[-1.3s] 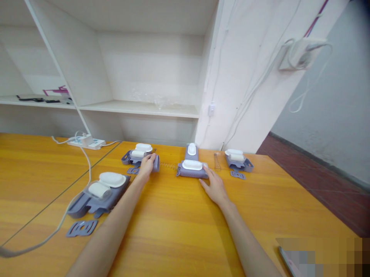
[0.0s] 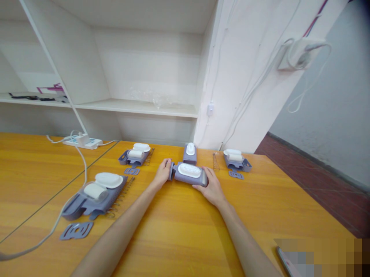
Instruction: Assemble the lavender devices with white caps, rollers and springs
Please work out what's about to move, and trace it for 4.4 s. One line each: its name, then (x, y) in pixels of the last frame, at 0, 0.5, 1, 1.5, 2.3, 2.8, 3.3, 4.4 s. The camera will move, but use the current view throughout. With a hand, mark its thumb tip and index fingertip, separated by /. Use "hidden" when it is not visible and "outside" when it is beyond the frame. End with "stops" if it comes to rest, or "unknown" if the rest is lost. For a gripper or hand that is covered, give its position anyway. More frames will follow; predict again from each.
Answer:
lavender device with white oval top: (190, 175) (189, 175) (188, 177) (189, 177) (198, 198) (232, 203) (258, 204) hidden
left hand: (172, 160)/(173, 160) (176, 164)/(172, 156) (175, 165)/(171, 156) (176, 162)/(176, 160) (187, 173)/(189, 177) (189, 175)/(189, 175) stops
right hand: (195, 184)/(201, 167) (193, 186)/(199, 167) (193, 187)/(198, 167) (193, 187)/(198, 168) (195, 180)/(198, 171) (223, 188)/(225, 173) (243, 173)/(258, 170) (224, 152)/(231, 150)

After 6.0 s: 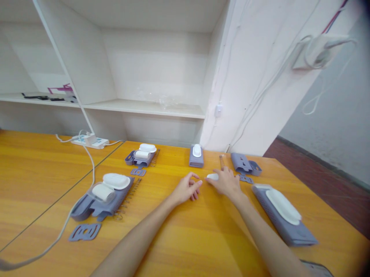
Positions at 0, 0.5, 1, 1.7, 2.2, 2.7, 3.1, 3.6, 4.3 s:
white roller: (227, 188) (227, 188) (227, 188) (227, 188) (227, 188) hidden hidden hidden (230, 173)
clear plastic roller cover: hidden (228, 189) (228, 189) (228, 189) (228, 189) (225, 187) (224, 186) (222, 185) (224, 173)
lavender device body: (241, 162) (241, 162) (237, 159) (218, 156) (184, 180) (185, 178) (190, 179) stops
left hand: (201, 181)/(200, 180) (201, 181)/(199, 180) (201, 181)/(199, 180) (194, 173)/(192, 171) (183, 167)/(184, 168) (191, 181)/(183, 169) (195, 192)/(194, 169) stops
right hand: (209, 175)/(215, 171) (233, 165)/(241, 161) (234, 164)/(242, 162) (213, 161)/(223, 157) (196, 173)/(200, 169) (211, 180)/(218, 174) (211, 185)/(212, 169) (218, 184)/(222, 175) (226, 158)/(221, 168)

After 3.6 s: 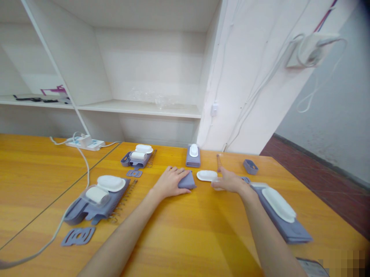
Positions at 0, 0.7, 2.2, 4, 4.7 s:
white roller: hidden (224, 173) (197, 173) (195, 173) (198, 178)
clear plastic roller cover: (217, 185) (219, 172) (226, 188) (221, 191) (201, 176)
left hand: (191, 193)/(192, 171) (190, 192)/(191, 171) (188, 188)/(190, 170) (188, 184)/(187, 165) (190, 189)/(191, 170)
right hand: (214, 183)/(218, 174) (222, 158)/(217, 168) (195, 173)/(195, 166) (221, 195)/(218, 176) (199, 169)/(197, 163)

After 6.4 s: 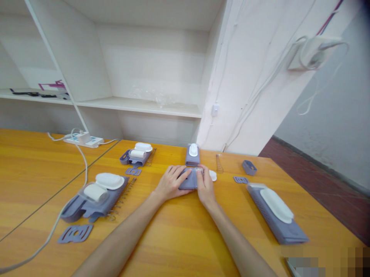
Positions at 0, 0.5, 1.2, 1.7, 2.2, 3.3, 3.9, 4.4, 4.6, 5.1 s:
white oval brush cap: (212, 175) (212, 175) (204, 173) (207, 170) (196, 173) (191, 176) (192, 175) (194, 175) (194, 175) (192, 173)
white roller: (198, 175) (199, 176) (199, 183) (203, 182) hidden hidden hidden hidden hidden (207, 180)
clear plastic roller cover: (201, 175) (201, 176) (201, 183) (206, 183) hidden hidden hidden hidden hidden (209, 181)
lavender device body: (187, 178) (188, 180) (187, 183) (191, 181) (193, 184) (192, 183) (193, 183) (193, 182) stops
left hand: (191, 190)/(192, 170) (193, 192)/(194, 171) (193, 195)/(192, 176) (193, 191)/(187, 168) (192, 195)/(188, 166) (192, 190)/(184, 172) (193, 188)/(185, 171) (195, 187)/(185, 175) (195, 186)/(186, 176) (192, 183)/(182, 170)
right hand: (200, 171)/(199, 166) (197, 172)/(197, 169) (205, 178)/(203, 170) (209, 165)/(207, 164) (195, 176)/(192, 168) (195, 182)/(196, 173) (195, 181)/(196, 173) (196, 182)/(197, 174) (197, 181)/(197, 174) (214, 169)/(214, 163)

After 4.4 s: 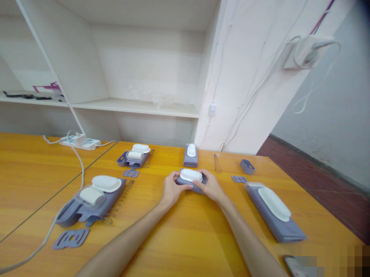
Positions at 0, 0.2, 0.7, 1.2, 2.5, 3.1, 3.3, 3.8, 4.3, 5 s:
white oval brush cap: (191, 175) (192, 175) (189, 173) (183, 169) (178, 165) stops
white roller: hidden hidden (205, 180) (197, 175) (193, 169) stops
clear plastic roller cover: hidden hidden (207, 181) (199, 175) (194, 171) (194, 171) (194, 171) (194, 171) (194, 171) hidden
lavender device body: (191, 182) (190, 183) (190, 180) (184, 175) (179, 171) stops
metal coil spring: (217, 163) (217, 163) (217, 163) (219, 168) (208, 165) (213, 166) (211, 172) (213, 170) (215, 171) (215, 174)
flat lavender slotted plate: (239, 179) (239, 179) (239, 179) (239, 181) (169, 190) (188, 190) (188, 191) (187, 194) (189, 189) (186, 180)
left hand: (192, 187)/(183, 176) (192, 187)/(183, 176) (190, 184)/(180, 171) (184, 178)/(171, 167) (191, 189)/(189, 187) (193, 192)/(186, 188) (188, 191)/(189, 188) (193, 190)/(188, 184) (189, 180)/(185, 189) (188, 178)/(185, 172)
right hand: (194, 182)/(195, 174) (195, 182)/(195, 174) (212, 169)/(212, 163) (215, 176)/(219, 176) (208, 169)/(207, 168) (209, 167)/(207, 169) (211, 166)/(205, 171) (200, 169)/(198, 171) (202, 168)/(201, 172) (195, 177)/(196, 173)

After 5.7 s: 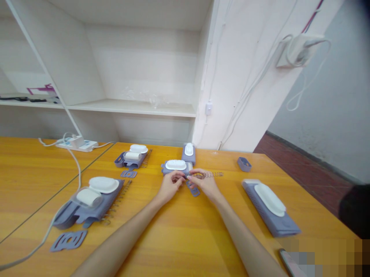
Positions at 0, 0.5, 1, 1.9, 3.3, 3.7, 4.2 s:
metal coil spring: (209, 175) (213, 173) (212, 173) (203, 177) (200, 180) stops
flat lavender slotted plate: (193, 187) (192, 188) (190, 190) (185, 179) (184, 175) stops
left hand: (185, 178)/(185, 177) (196, 196)/(189, 188) (192, 201)/(191, 184) (187, 180)/(186, 169) stops

